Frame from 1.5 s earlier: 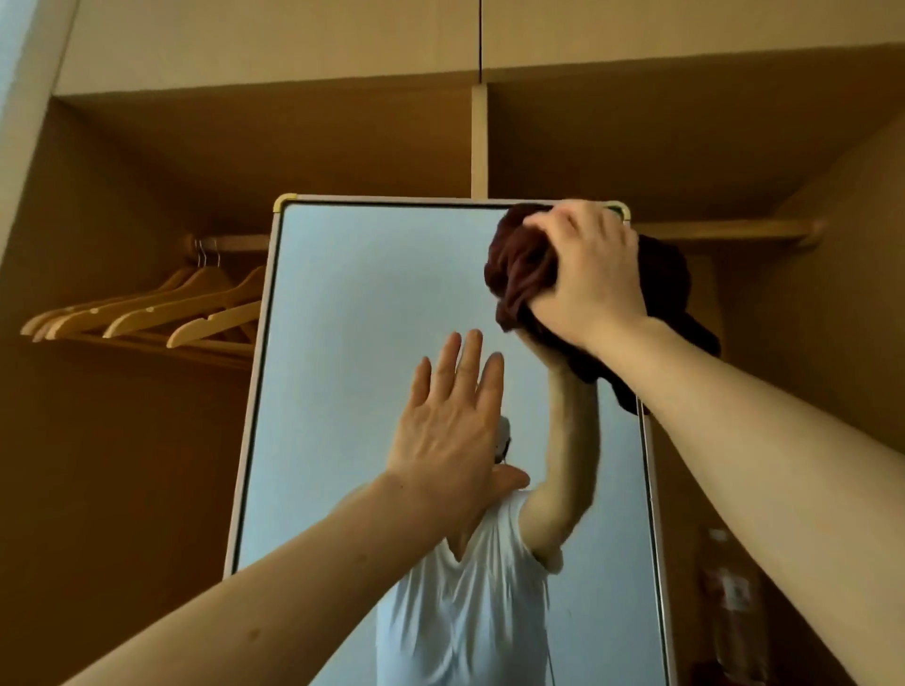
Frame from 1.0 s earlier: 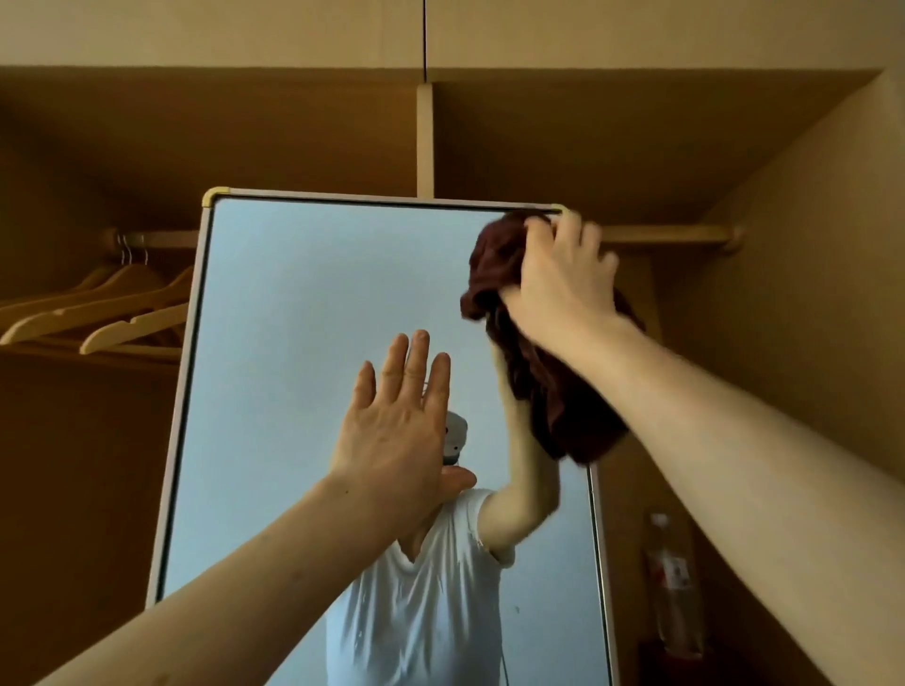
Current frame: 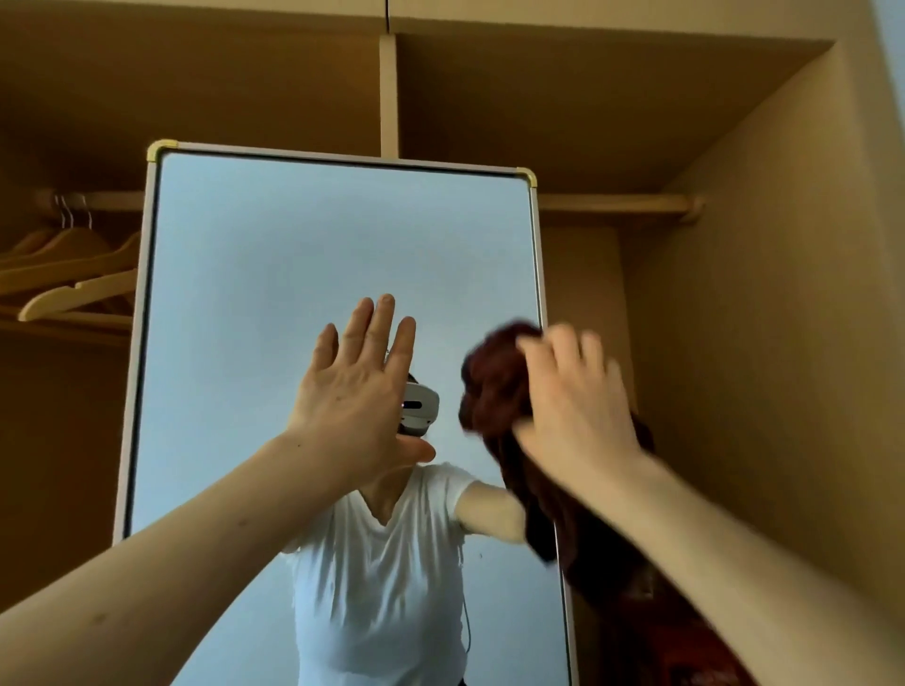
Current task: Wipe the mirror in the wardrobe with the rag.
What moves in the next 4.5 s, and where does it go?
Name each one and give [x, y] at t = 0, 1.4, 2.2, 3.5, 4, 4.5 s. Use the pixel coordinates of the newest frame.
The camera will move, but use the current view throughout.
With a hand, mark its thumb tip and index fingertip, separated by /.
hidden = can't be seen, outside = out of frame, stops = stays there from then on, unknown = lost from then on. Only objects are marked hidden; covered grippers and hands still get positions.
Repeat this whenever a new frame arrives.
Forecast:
dark maroon rag: [537, 438] [528, 400] [463, 304] [373, 315] [348, 320] [304, 413]
tall framed mirror: [344, 495] [345, 510] [359, 515] [374, 514] [378, 523] [379, 524]
left hand: [442, 439]/[409, 305] [438, 442]/[407, 306] [399, 427]/[376, 313] [138, 371]/[156, 414] [141, 384]/[181, 423] [144, 386]/[184, 418]
right hand: [510, 412]/[522, 345] [515, 355]/[518, 287] [404, 262]/[429, 208] [308, 296]/[319, 242] [271, 329]/[269, 272] [210, 479]/[193, 428]

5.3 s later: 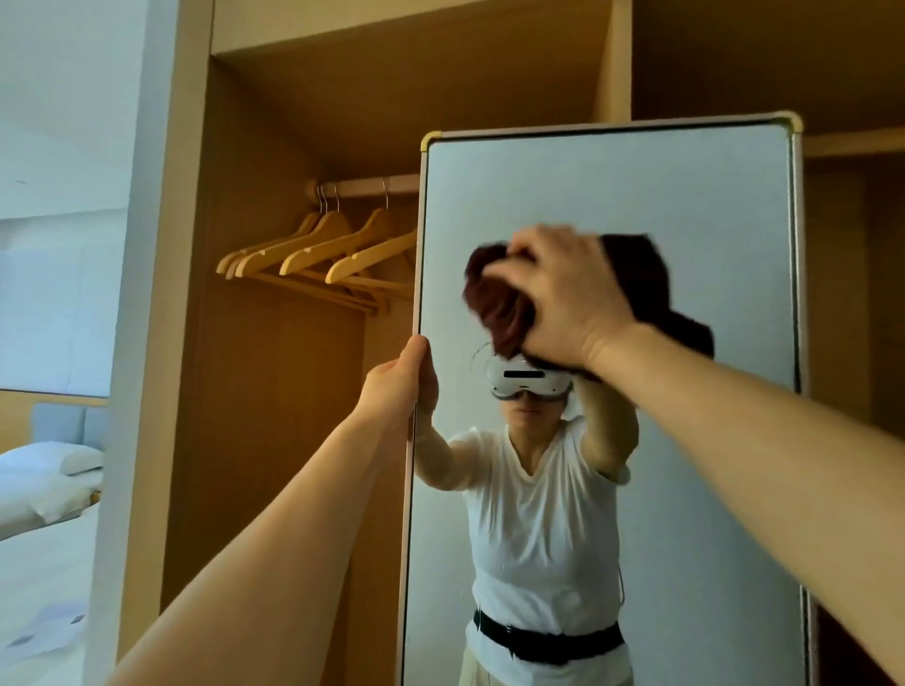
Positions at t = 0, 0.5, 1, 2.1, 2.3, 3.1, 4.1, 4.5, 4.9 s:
dark maroon rag: [573, 297] [615, 507] [631, 535] [717, 322] [655, 516] [573, 507] [513, 352] [536, 525] [538, 409]
tall framed mirror: [605, 474] [600, 483] [595, 474] [575, 465] [580, 470] [600, 481] [608, 474] [605, 492] [602, 481]
left hand: [421, 334]/[438, 377] [413, 343]/[421, 385] [411, 344]/[423, 385] [406, 343]/[404, 373] [408, 342]/[408, 375] [412, 339]/[413, 395] [399, 384]/[415, 413] [400, 382]/[427, 410] [408, 370]/[425, 406]
right hand: [500, 318]/[494, 274] [546, 580]/[509, 527] [547, 585]/[524, 518] [661, 299]/[685, 247] [573, 554]/[550, 488] [501, 571]/[475, 520] [441, 358]/[450, 311] [450, 589]/[437, 544] [465, 418]/[467, 370]

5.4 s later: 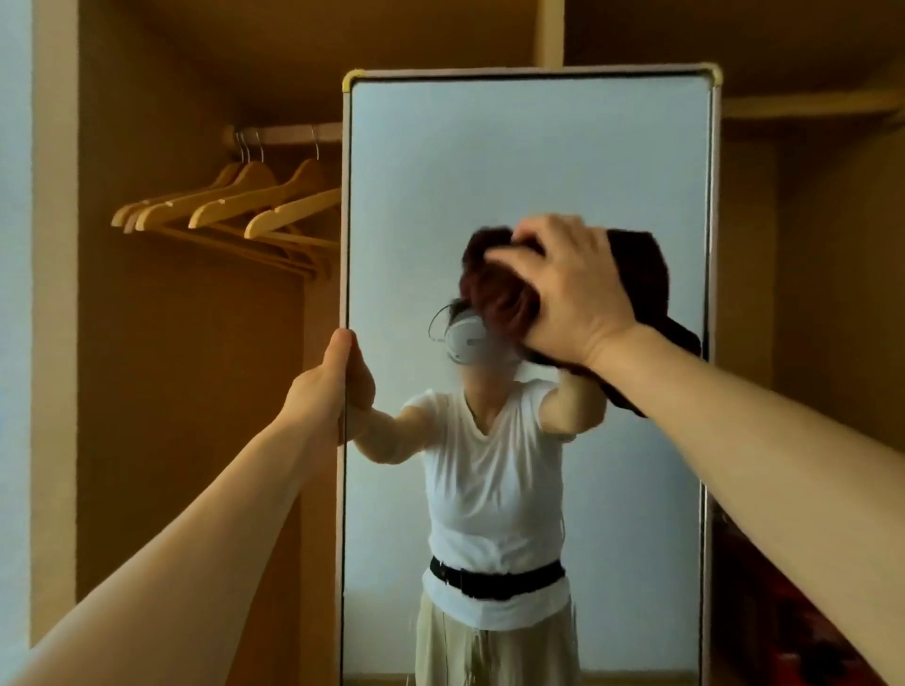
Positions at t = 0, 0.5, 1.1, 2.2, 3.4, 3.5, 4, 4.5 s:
dark maroon rag: [566, 297] [590, 420] [634, 461] [646, 500] [625, 440] [623, 521] [631, 357] [601, 461]
tall framed mirror: [526, 431] [523, 440] [518, 435] [532, 449] [542, 455] [534, 460] [545, 457] [542, 465]
left hand: [341, 331]/[349, 374] [349, 333]/[356, 365] [594, 516]/[587, 424] [614, 579]/[575, 467] [615, 477]/[589, 377] [603, 578]/[588, 474] [623, 406]/[607, 287] [569, 501]/[571, 405]
right hand: [498, 310]/[494, 261] [526, 471]/[497, 413] [581, 493]/[584, 421] [687, 545]/[685, 481] [663, 483]/[662, 400] [658, 601]/[656, 500] [659, 405]/[668, 315] [653, 496]/[638, 423]

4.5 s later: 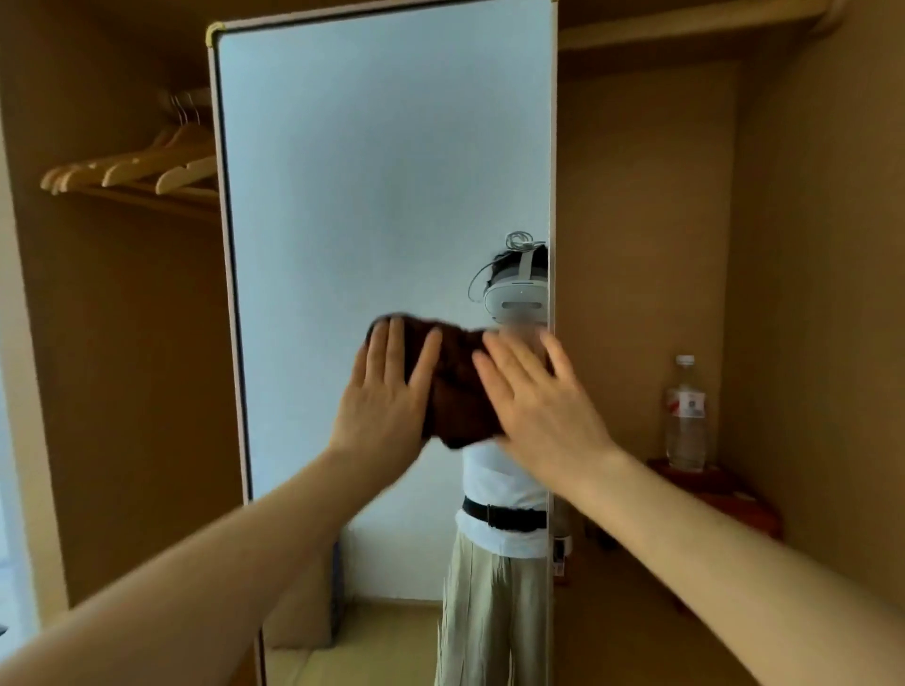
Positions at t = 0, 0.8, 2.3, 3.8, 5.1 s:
dark maroon rag: [452, 379] [429, 479] [422, 402] [453, 406] [480, 469]
tall framed mirror: [396, 382] [399, 375] [386, 360] stops
left hand: [428, 415]/[425, 329] [386, 551]/[398, 455] [395, 419]/[408, 356] [413, 422]/[427, 361] [455, 478]/[488, 427]
right hand: [498, 409]/[486, 344] [467, 560]/[455, 473] [475, 434]/[457, 371] [511, 442]/[484, 385] [507, 511]/[519, 465]

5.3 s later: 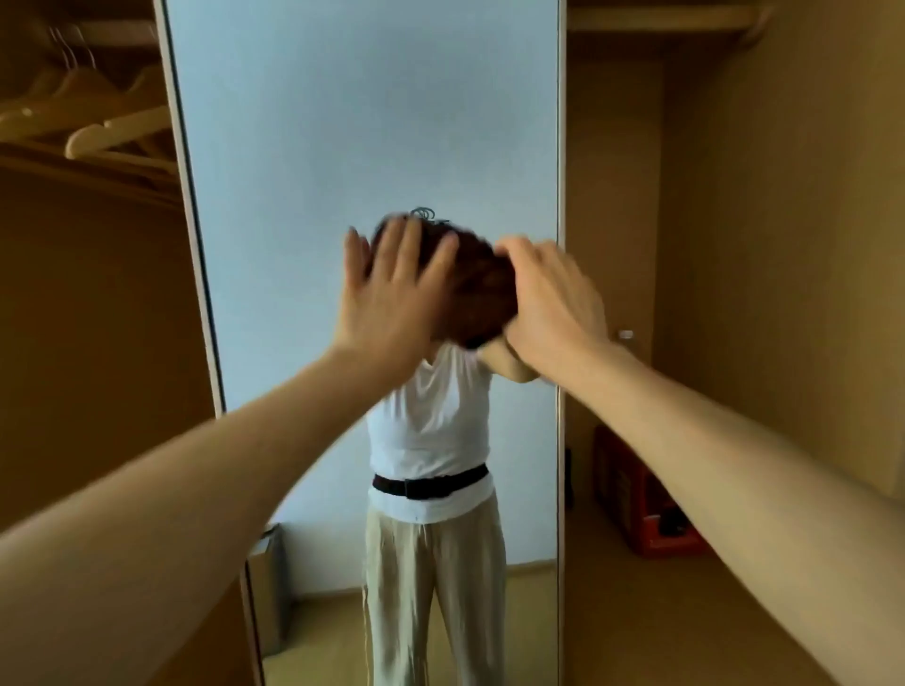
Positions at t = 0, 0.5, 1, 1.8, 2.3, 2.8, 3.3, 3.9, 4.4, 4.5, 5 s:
dark maroon rag: [464, 283] [418, 476] [380, 336] [361, 367] [308, 472] [260, 428] [274, 388] [307, 498] [331, 556] [321, 561] [316, 581]
tall framed mirror: [389, 339] [398, 351] [402, 364] [403, 359] [401, 360] [394, 362] [372, 362] [391, 372] [387, 378] [387, 382] [397, 380]
left hand: [436, 310]/[443, 225] [374, 519]/[397, 433] [357, 351]/[333, 266] [212, 334]/[249, 365] [204, 354]/[249, 383] [172, 360]/[240, 376] [188, 351]/[255, 378] [208, 379]/[256, 418] [219, 378]/[247, 434] [218, 379]/[248, 433] [215, 380]/[248, 420]
right hand: [508, 310]/[492, 246] [419, 568]/[449, 468] [367, 393]/[342, 290] [325, 433]/[356, 330] [316, 475]/[267, 447] [200, 482]/[246, 384] [282, 413]/[216, 332] [256, 564]/[245, 503] [270, 612]/[254, 548] [260, 596]/[246, 538] [256, 608]/[248, 555]

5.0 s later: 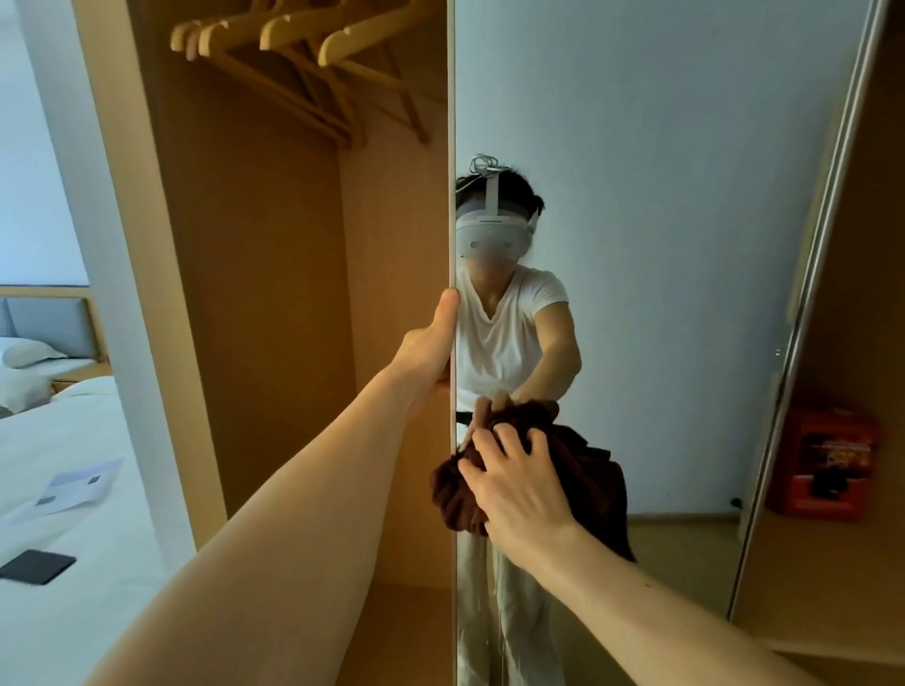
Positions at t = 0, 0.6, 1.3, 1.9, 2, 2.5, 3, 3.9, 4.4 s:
dark maroon rag: [532, 478] [545, 465] [603, 486] [615, 397] [613, 492] [573, 256] [614, 377] [662, 269] [657, 453]
left hand: [452, 285]/[451, 331] [453, 289]/[449, 338] [453, 290]/[456, 342] [453, 292]/[465, 345] [455, 293]/[465, 346] [455, 294]/[467, 341] [453, 292]/[472, 346] [455, 292]/[465, 348] [459, 296]/[462, 352]
right hand: [479, 494]/[465, 449] [504, 497]/[472, 457] [564, 546]/[530, 487] [576, 439]/[573, 363] [571, 551]/[547, 482] [546, 287]/[523, 224] [585, 418]/[545, 387] [630, 293]/[612, 242] [652, 495]/[612, 455]

